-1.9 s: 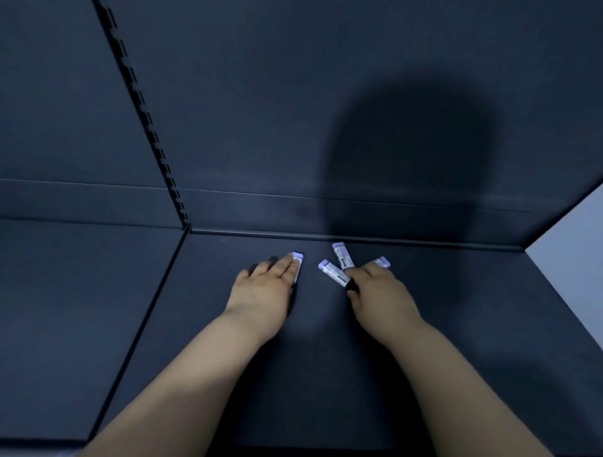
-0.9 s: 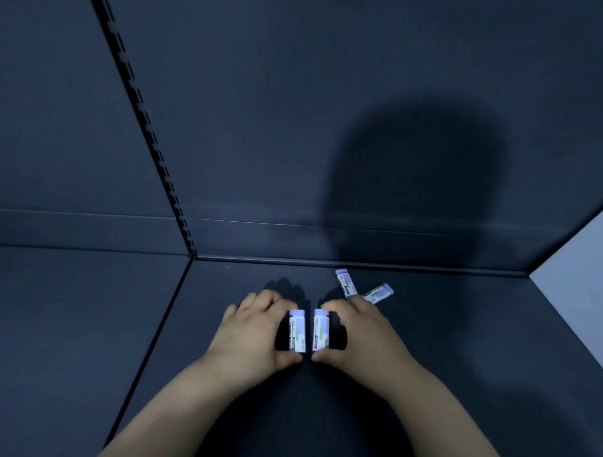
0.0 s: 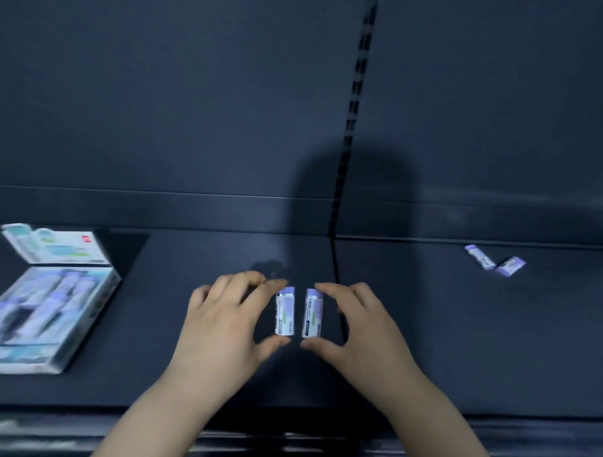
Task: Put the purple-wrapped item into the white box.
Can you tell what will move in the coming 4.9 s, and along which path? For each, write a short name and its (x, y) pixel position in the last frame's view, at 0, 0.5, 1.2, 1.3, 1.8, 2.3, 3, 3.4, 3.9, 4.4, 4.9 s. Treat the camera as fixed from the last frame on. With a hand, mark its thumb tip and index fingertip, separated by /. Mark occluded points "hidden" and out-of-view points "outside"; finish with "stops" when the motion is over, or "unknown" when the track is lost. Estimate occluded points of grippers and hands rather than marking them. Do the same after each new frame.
purple-wrapped eraser: (285, 311) (230, 317) (23, 315) (21, 321) (10, 322) stops
purple-wrapped eraser: (312, 313) (252, 317) (47, 322) (33, 324) (32, 331) stops
left hand: (290, 346)/(282, 286) (231, 344)/(227, 287) (23, 351)/(23, 298) (10, 365)/(21, 299) (11, 329)/(45, 280) (148, 323)/(163, 287) (277, 343)/(269, 316) (308, 332)/(298, 308) (466, 297)/(445, 262) (490, 273)/(468, 230) (500, 280)/(478, 253)
right hand: (298, 343)/(310, 279) (233, 353)/(243, 283) (6, 352)/(41, 286) outside/(30, 281) (16, 323)/(73, 256) (147, 321)/(186, 261) (298, 342)/(320, 285) (324, 330)/(342, 281) (497, 300)/(497, 260) (509, 282)/(521, 251) (498, 276)/(507, 260)

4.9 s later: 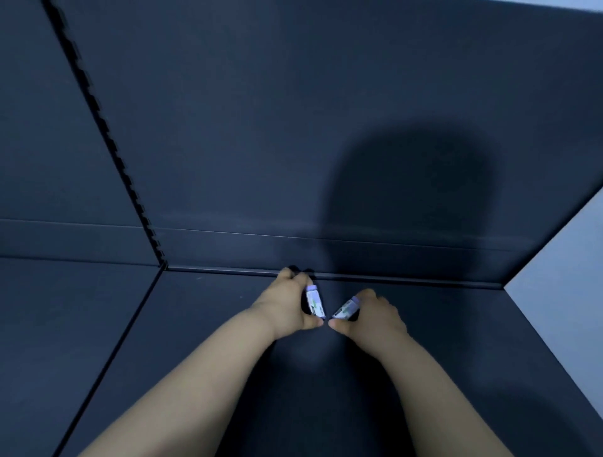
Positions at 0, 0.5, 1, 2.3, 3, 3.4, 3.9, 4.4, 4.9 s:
purple-wrapped eraser: (315, 302) (154, 349) outside outside outside stops
purple-wrapped eraser: (347, 308) (185, 341) outside outside outside outside outside outside outside
left hand: (324, 324)/(316, 290) (164, 391)/(168, 311) outside outside outside outside outside outside outside
right hand: (328, 319)/(353, 298) (176, 377)/(174, 314) outside outside outside outside outside outside outside

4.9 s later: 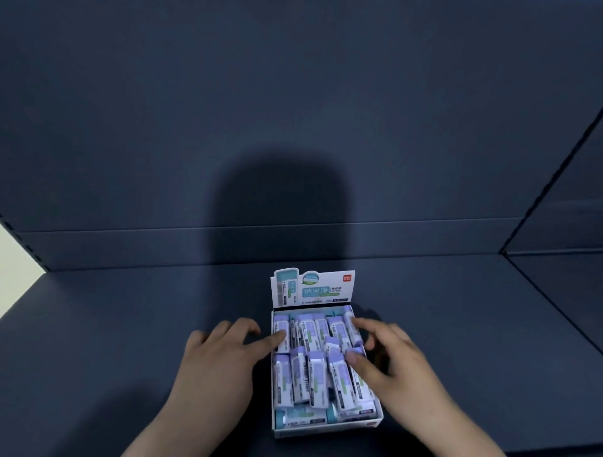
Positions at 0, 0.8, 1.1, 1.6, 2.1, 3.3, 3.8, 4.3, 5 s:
purple-wrapped eraser: (338, 332) (338, 332) (338, 332) (338, 332) (338, 332) (330, 321) (326, 317) stops
left hand: (231, 372)/(277, 343) (247, 378)/(290, 345) (295, 324)/(301, 303) (300, 322)/(291, 301) (275, 316)/(285, 304) (312, 323)/(316, 299) (302, 321)/(315, 296) (299, 319)/(308, 308) (290, 344)/(308, 329)
right hand: (345, 353)/(347, 318) (350, 352)/(351, 315) (349, 352)/(351, 316) (347, 356)/(350, 314) (348, 358)/(350, 314) (325, 319)/(332, 302) (318, 325)/(307, 326) (316, 335)/(300, 317) (302, 342)/(302, 320)

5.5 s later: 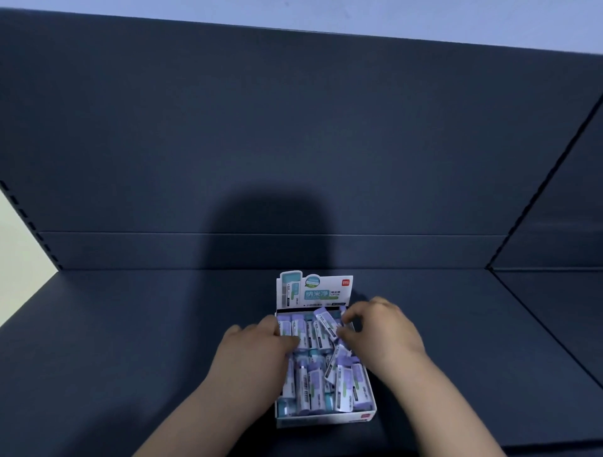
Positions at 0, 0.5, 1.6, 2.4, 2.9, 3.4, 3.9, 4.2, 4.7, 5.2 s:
purple-wrapped eraser: hidden hidden hidden hidden (346, 317) (348, 322) (347, 321) (348, 327) (335, 326) hidden
purple-wrapped eraser: (327, 323) (330, 319) (328, 317) (321, 316) (307, 339) (316, 346) (316, 350) (315, 352) (313, 358) (318, 370)
left hand: (290, 350)/(309, 324) (298, 343)/(327, 320) (300, 340)/(335, 311) (301, 318)/(307, 293) (317, 338)/(313, 319) (303, 324)/(323, 309) (296, 327)/(319, 316) (292, 331)/(319, 319) (298, 326)/(322, 320) (324, 320)/(311, 326)
right hand: (334, 323)/(338, 315) (329, 320)/(341, 325) (337, 309)/(343, 321) (332, 310)/(333, 330) (319, 339)/(322, 361) (350, 329)/(342, 308) (345, 321)/(340, 315) (331, 329)/(328, 309) (332, 328)/(331, 315) (320, 307)/(323, 299)

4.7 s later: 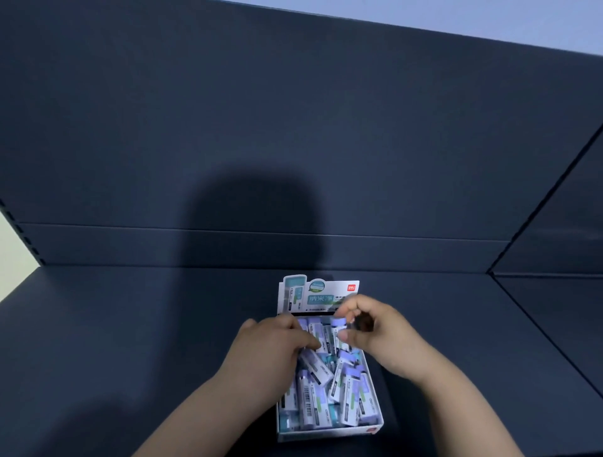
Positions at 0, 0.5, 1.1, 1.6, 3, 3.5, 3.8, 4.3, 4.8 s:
purple-wrapped eraser: (316, 366) (321, 379) (321, 379) (321, 379) (321, 379) (319, 378) (319, 377) (316, 374) (316, 360)
left hand: (301, 332)/(326, 326) (329, 327)/(315, 332) (330, 341)/(322, 338) (317, 345)/(339, 315) (317, 348)/(336, 317) (294, 414)/(317, 376) (288, 418)/(314, 370) (284, 398)/(301, 364) (293, 361)/(296, 339)
right hand: (336, 335)/(336, 321) (325, 313)/(328, 305) (341, 303)/(332, 296) (342, 328)/(346, 313) (337, 351)/(344, 324) (360, 334)/(354, 325) (353, 327)/(347, 320) (346, 326)/(339, 311) (305, 351)/(310, 316)

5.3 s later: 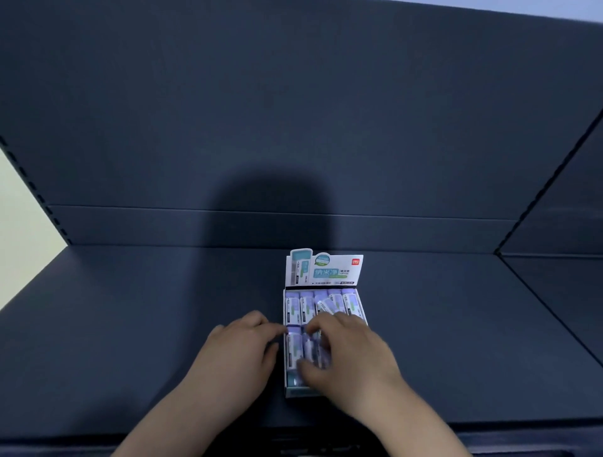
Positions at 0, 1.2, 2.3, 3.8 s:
purple-wrapped eraser: hidden (327, 335) (330, 326) (323, 321)
left hand: (279, 330)/(296, 308) (249, 374)/(288, 371) (279, 393)/(325, 381) (274, 372)/(297, 374)
right hand: (294, 351)/(300, 322) (323, 337)/(315, 319) (335, 328)/(328, 319) (300, 357)/(299, 324)

